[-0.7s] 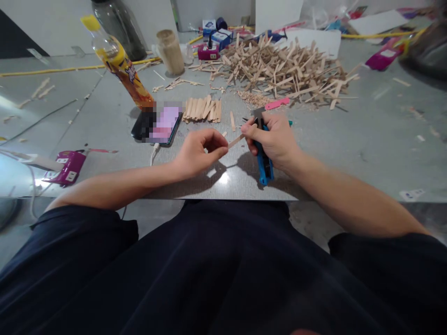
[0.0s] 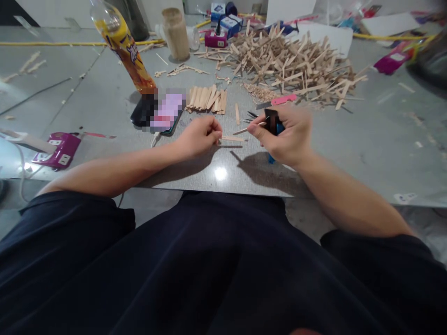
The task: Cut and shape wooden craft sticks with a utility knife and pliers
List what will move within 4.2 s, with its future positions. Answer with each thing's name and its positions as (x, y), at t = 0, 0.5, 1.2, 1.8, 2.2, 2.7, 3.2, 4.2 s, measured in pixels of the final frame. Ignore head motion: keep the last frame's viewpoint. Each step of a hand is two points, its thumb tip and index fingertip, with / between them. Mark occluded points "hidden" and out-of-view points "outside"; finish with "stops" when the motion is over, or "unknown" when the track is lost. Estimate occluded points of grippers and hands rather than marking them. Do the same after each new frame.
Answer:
blue utility knife: (272, 132) (260, 153) (271, 143) (275, 145) (278, 133) (282, 125) (264, 136) (277, 144)
wooden craft stick: (246, 129) (236, 141) (237, 140) (240, 140) (244, 191) (236, 165) (240, 168) (232, 178)
slotted wooden craft stick: (230, 139) (235, 134) (222, 131) (217, 134) stops
left hand: (215, 137)/(216, 137) (221, 133)/(220, 132) (212, 136)/(216, 135) (225, 145)/(223, 148) (229, 182)/(218, 188) (222, 161)/(218, 164) (216, 164)/(220, 168) (220, 190)/(233, 166)
right hand: (241, 126)/(249, 131) (237, 152)/(236, 155) (238, 145)/(248, 148) (237, 129)/(256, 134) (257, 98)/(261, 118) (271, 105)/(270, 119) (248, 147)/(254, 116) (245, 146)/(255, 129)

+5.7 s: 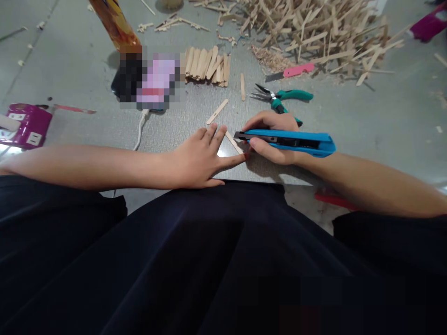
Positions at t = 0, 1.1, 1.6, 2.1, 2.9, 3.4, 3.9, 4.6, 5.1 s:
blue utility knife: (288, 141) (278, 148) (275, 148) (274, 150) (272, 156) (274, 160) (276, 162) (270, 179) (277, 167)
wooden craft stick: (233, 141) (234, 142) (232, 140) (231, 140) (231, 140) (231, 140) (232, 141) (228, 152) (228, 152)
left hand: (219, 180)/(243, 154) (220, 179)/(235, 153) (220, 180)/(235, 153) (219, 179)/(234, 150) (220, 179)/(235, 149) (221, 178)/(238, 151) (218, 179)/(237, 151) (215, 170)/(241, 152) (221, 172)/(235, 156)
right hand: (246, 147)/(243, 136) (237, 151)/(237, 138) (236, 151)/(233, 137) (237, 150)/(238, 139) (239, 153)/(242, 140) (242, 156)/(241, 144) (238, 160)/(233, 146) (238, 169)/(235, 163) (239, 160)/(231, 149)

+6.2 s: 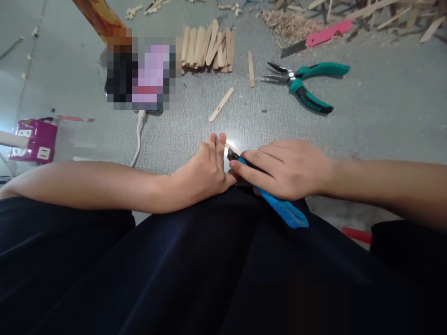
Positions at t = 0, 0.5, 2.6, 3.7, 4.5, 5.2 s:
blue utility knife: (272, 194) (275, 194) (299, 174) (326, 120) (333, 139) (341, 159)
wooden craft stick: (232, 151) (233, 151) (236, 149) (240, 153) (242, 150) (234, 151)
left hand: (219, 163)/(220, 163) (223, 164)/(224, 159) (236, 179)/(242, 153) (219, 172)/(248, 141) (232, 163)/(245, 140) (241, 175)/(236, 132)
right hand: (247, 170)/(234, 165) (246, 176)/(232, 164) (263, 164)/(237, 153) (263, 138)/(261, 101) unknown

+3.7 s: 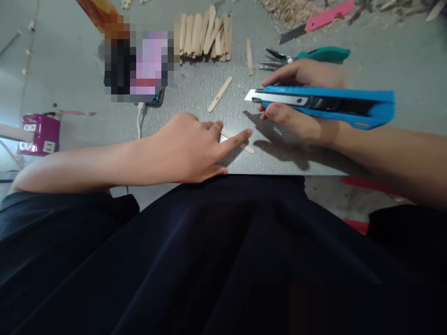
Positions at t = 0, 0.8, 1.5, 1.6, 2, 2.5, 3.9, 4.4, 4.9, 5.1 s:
blue utility knife: (323, 103) (329, 122) (335, 141) (337, 140) (322, 140) (322, 139) (333, 137) (328, 142) (322, 148) (317, 157)
left hand: (219, 162)/(246, 130) (231, 153)/(243, 130) (240, 164)/(235, 122) (238, 162)/(235, 123) (245, 165)/(254, 125) (244, 166)/(254, 125) (232, 168)/(267, 128) (239, 162)/(262, 134) (230, 166)/(269, 128) (233, 165)/(269, 127)

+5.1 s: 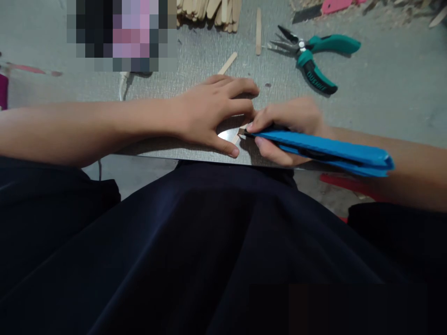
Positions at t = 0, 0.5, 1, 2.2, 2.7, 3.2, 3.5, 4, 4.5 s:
blue utility knife: (320, 150) (333, 134) (328, 138) (328, 134) (323, 141) (316, 165) (309, 168) (320, 150) (316, 150)
left hand: (230, 154)/(270, 117) (235, 156)/(256, 125) (237, 154)/(259, 125) (239, 157)/(260, 126) (235, 153)/(265, 122) (234, 153)/(266, 122) (237, 149)/(262, 121) (227, 151)/(272, 112) (223, 156)/(272, 114)
right hand: (250, 153)/(251, 140) (261, 136)/(257, 128) (252, 145)/(249, 131) (257, 141)/(250, 132) (256, 143)/(251, 137) (255, 150)/(248, 148) (249, 152)/(240, 149) (253, 150)/(249, 136) (251, 151)/(246, 139)

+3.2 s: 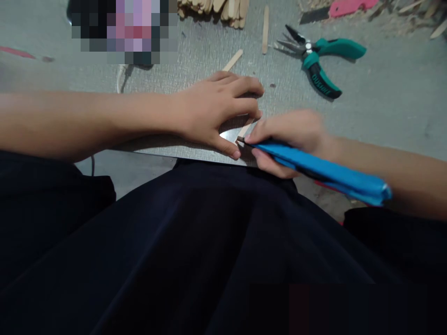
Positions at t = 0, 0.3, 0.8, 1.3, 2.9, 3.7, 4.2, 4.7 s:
blue utility knife: (318, 170) (310, 172) (323, 155) (318, 155) (321, 151) hidden hidden (333, 48)
wooden craft stick: (242, 133) (242, 133) (242, 132) (241, 132) (243, 132) (241, 133) (242, 119) (244, 124)
left hand: (235, 153)/(268, 123) (238, 150)/(264, 122) (227, 151)/(274, 113) (223, 156)/(275, 115) (233, 153)/(258, 120) (236, 159)/(252, 122) (242, 123)/(250, 125) (232, 108)/(235, 108)
right hand: (256, 151)/(251, 150) (250, 153)/(242, 150) (254, 151)/(251, 137) (252, 152)/(247, 140) (257, 148)/(255, 142) unknown

